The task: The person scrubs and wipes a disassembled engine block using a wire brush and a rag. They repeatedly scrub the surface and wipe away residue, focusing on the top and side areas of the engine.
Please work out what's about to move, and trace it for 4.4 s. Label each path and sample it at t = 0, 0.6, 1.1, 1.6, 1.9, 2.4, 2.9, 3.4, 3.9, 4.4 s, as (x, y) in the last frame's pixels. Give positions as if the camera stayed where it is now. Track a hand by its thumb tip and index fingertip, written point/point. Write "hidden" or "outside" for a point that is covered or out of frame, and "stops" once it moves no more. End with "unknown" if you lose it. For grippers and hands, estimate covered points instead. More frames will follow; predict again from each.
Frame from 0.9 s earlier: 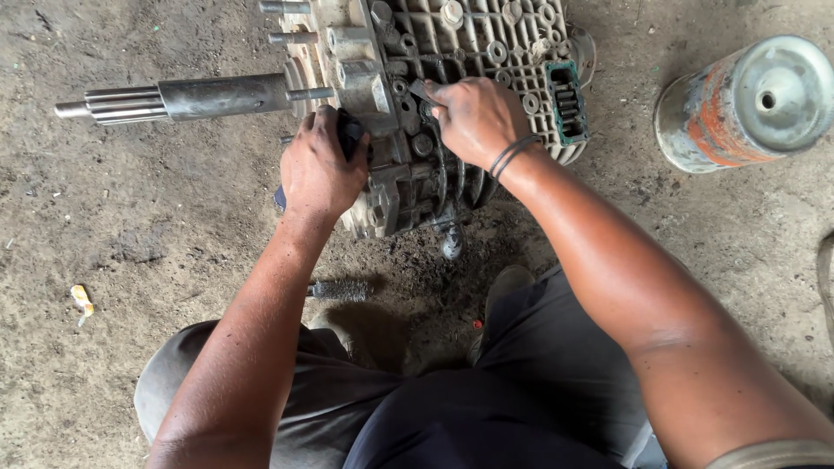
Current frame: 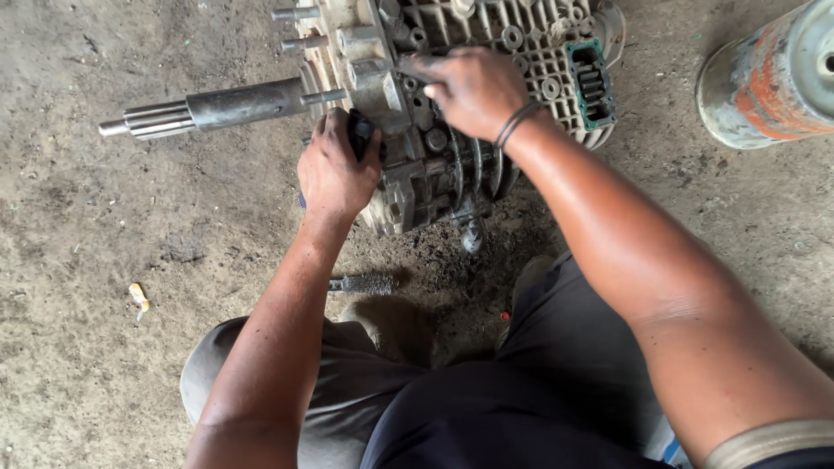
flat metal scraper blade with yellow end: (417, 70) (450, 89) (546, 90) (533, 76) (518, 61) (528, 50) (528, 54) (517, 53) (524, 51) (527, 58)
right hand: (435, 86)/(426, 68) (463, 94)/(464, 95) (452, 82)/(466, 81) (438, 65)/(458, 69) (424, 60)/(444, 64) (428, 60)/(448, 60) (430, 61)/(450, 59) (424, 63)/(442, 62) (422, 62)/(443, 64) (426, 60)/(447, 68)

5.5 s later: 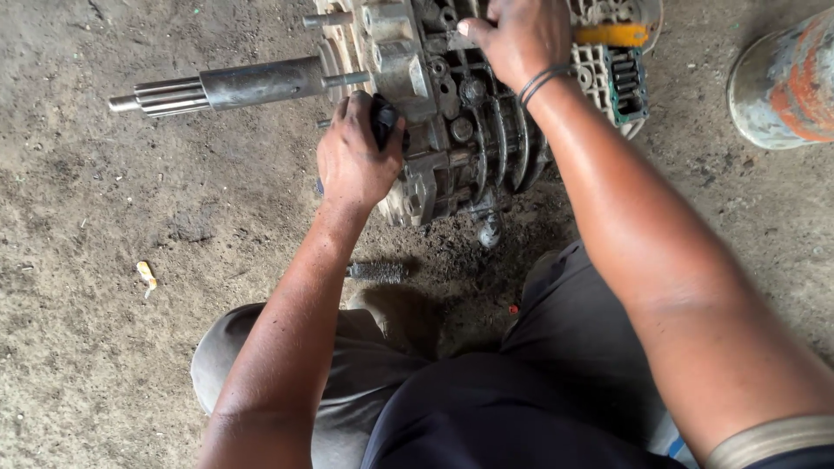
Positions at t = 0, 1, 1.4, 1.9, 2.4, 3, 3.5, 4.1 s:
flat metal scraper blade with yellow end: (576, 35) (567, 38) (578, 43) (595, 19) (599, 24) (588, 18) (596, 11) (580, 31)
right hand: (471, 24)/(499, 26) (452, 27)/(479, 48) (472, 18)/(500, 39) (463, 7)/(488, 30) (469, 10)/(495, 30) (460, 4)/(485, 24) (462, 1)/(493, 23) (468, 4)/(494, 11)

